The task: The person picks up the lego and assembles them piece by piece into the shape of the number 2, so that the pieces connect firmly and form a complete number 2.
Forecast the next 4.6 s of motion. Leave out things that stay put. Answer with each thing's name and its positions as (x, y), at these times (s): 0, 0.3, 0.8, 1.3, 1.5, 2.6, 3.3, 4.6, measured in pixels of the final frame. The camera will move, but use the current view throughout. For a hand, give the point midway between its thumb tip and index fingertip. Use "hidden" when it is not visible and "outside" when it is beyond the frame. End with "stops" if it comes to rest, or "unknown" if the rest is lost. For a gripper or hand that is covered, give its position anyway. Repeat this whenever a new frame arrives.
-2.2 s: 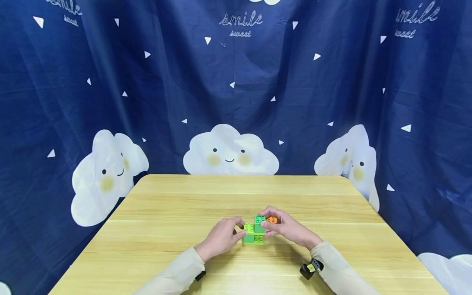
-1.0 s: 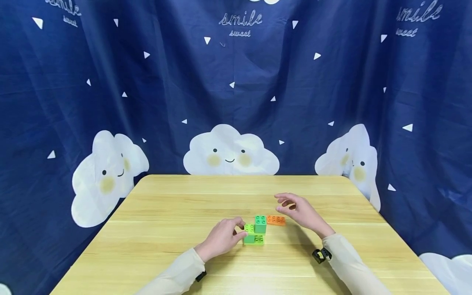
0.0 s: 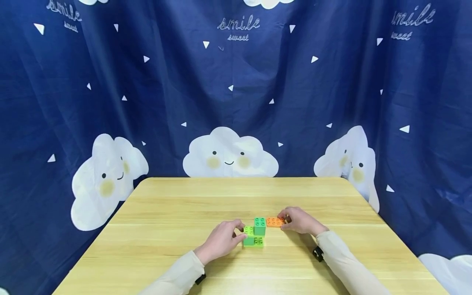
orange flat lego plate: (275, 222) (275, 222) (276, 217) (276, 211) (276, 209) (261, 211) (254, 215) (254, 218)
left hand: (246, 233) (245, 234) (246, 233) (243, 224) (241, 218) (243, 213) (246, 217) (247, 220)
right hand: (278, 224) (279, 225) (280, 220) (280, 215) (279, 212) (265, 214) (258, 219) (259, 220)

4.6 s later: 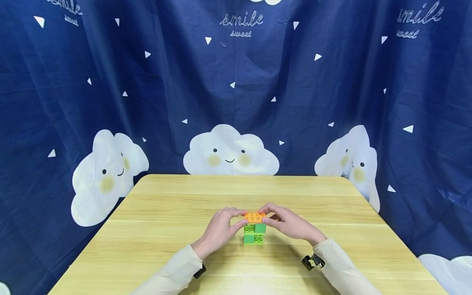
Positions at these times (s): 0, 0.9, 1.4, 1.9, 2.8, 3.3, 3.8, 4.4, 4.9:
orange flat lego plate: (254, 217) (254, 217) (255, 217) (255, 218) (254, 217) (254, 215) (256, 209) stops

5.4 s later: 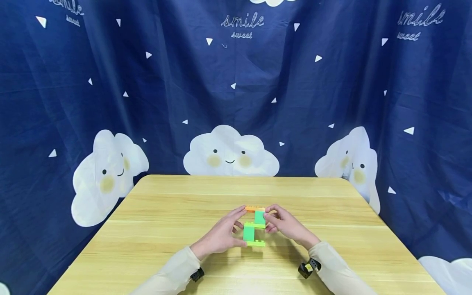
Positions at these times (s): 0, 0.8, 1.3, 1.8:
orange flat lego plate: (255, 209) (253, 214) (253, 220) (252, 220)
left hand: (246, 229) (247, 236) (248, 240) (248, 240)
right hand: (263, 216) (260, 225) (259, 230) (259, 230)

